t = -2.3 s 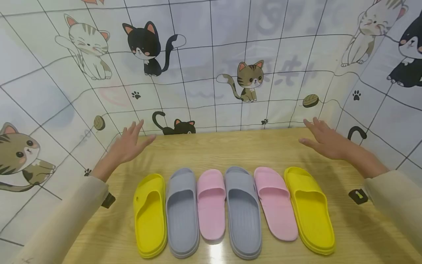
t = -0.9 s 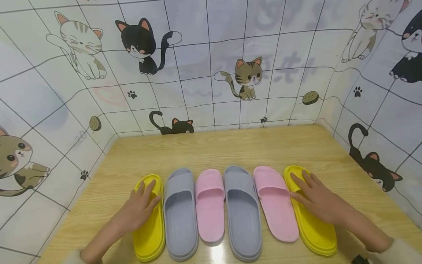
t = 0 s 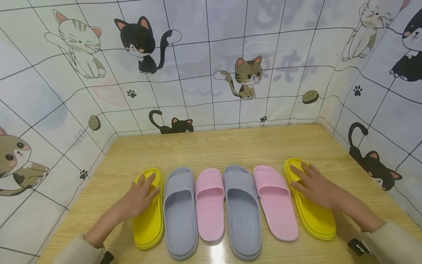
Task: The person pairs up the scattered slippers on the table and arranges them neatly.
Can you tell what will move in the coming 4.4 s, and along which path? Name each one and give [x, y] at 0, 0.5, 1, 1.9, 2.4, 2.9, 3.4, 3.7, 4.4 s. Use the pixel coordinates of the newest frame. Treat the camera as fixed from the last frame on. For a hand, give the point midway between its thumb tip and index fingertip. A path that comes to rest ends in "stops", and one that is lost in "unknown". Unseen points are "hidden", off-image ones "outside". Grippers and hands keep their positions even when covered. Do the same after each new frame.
yellow slipper: [148, 208] [149, 199] [149, 193] [150, 183] [150, 179] [151, 176] [152, 174] stops
yellow slipper: [310, 198] [309, 190] [307, 181] [306, 171] [307, 163] [306, 157] [306, 150] [305, 148] [306, 145]
left hand: [160, 181] [160, 175] [160, 170] [161, 161] [161, 158] [162, 156] unknown
right hand: [294, 176] [293, 169] [293, 161] [297, 152] [298, 146] [299, 141] [300, 137] [300, 134] [301, 139]

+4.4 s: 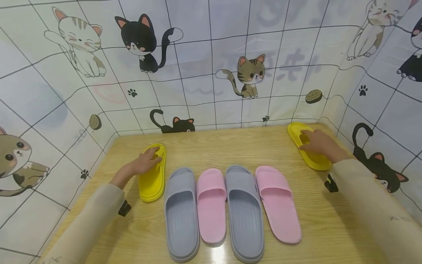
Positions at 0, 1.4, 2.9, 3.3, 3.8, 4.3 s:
yellow slipper: [152, 172] [153, 170] [155, 162] [157, 157] [157, 153] [157, 151]

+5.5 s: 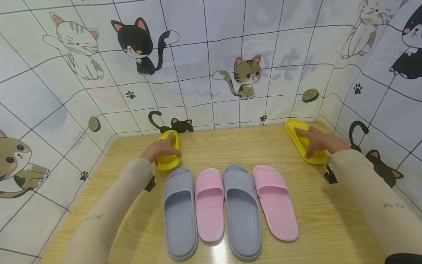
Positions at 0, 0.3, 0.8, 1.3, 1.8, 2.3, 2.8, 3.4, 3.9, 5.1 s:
yellow slipper: [169, 150] [172, 149] [177, 149] [183, 148] [190, 148] [196, 148] [202, 148] [206, 147] [210, 147] [221, 145]
left hand: [179, 143] [182, 143] [189, 142] [195, 142] [203, 141] [208, 141] [213, 142] [218, 142] [221, 141] [233, 140]

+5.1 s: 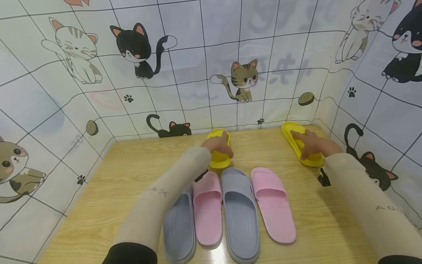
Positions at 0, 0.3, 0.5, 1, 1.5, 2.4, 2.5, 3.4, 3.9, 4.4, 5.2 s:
yellow slipper: [219, 148] [223, 149] [226, 149] [231, 148] [236, 147] [250, 148] [250, 148] [260, 147] [270, 148] [277, 149] [282, 147]
left hand: [231, 143] [235, 143] [238, 143] [243, 143] [249, 142] [263, 142] [264, 142] [270, 145] [277, 149] [282, 153] [282, 154]

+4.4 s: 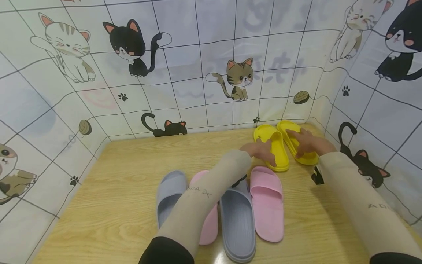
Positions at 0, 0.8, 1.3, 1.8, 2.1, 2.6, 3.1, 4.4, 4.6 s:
pink slipper: [209, 211] [209, 211] [209, 211] [209, 211] [209, 211] [209, 211] [209, 211] [200, 193] [199, 188]
pink slipper: [267, 203] [267, 203] [267, 203] [267, 203] [267, 203] [267, 203] [267, 203] [264, 189] [263, 186]
left hand: [277, 152] [278, 153] [265, 143] [251, 140] [235, 147] [217, 162] [211, 176] [205, 173] [204, 171]
right hand: [295, 144] [296, 144] [296, 143] [297, 140] [284, 137] [260, 170] [260, 180] [256, 169] [256, 168]

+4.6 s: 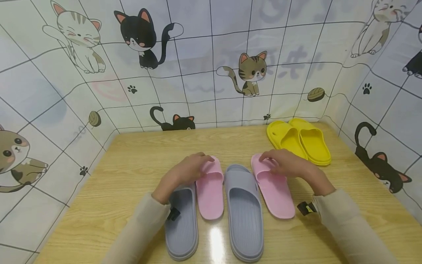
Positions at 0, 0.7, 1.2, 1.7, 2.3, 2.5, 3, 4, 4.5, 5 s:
pink slipper: [210, 187] [210, 187] [210, 184] [210, 182] hidden hidden hidden [210, 178] [210, 176] [210, 174]
pink slipper: [272, 186] [272, 185] [269, 179] [266, 173] [265, 171] [265, 170] [265, 170] [264, 168] stops
left hand: [213, 168] [217, 193] [219, 192] [220, 190] unknown
right hand: [267, 167] [268, 190] [264, 187] [262, 182] [260, 181] [260, 180] [260, 181] [260, 179] [259, 177] [259, 175]

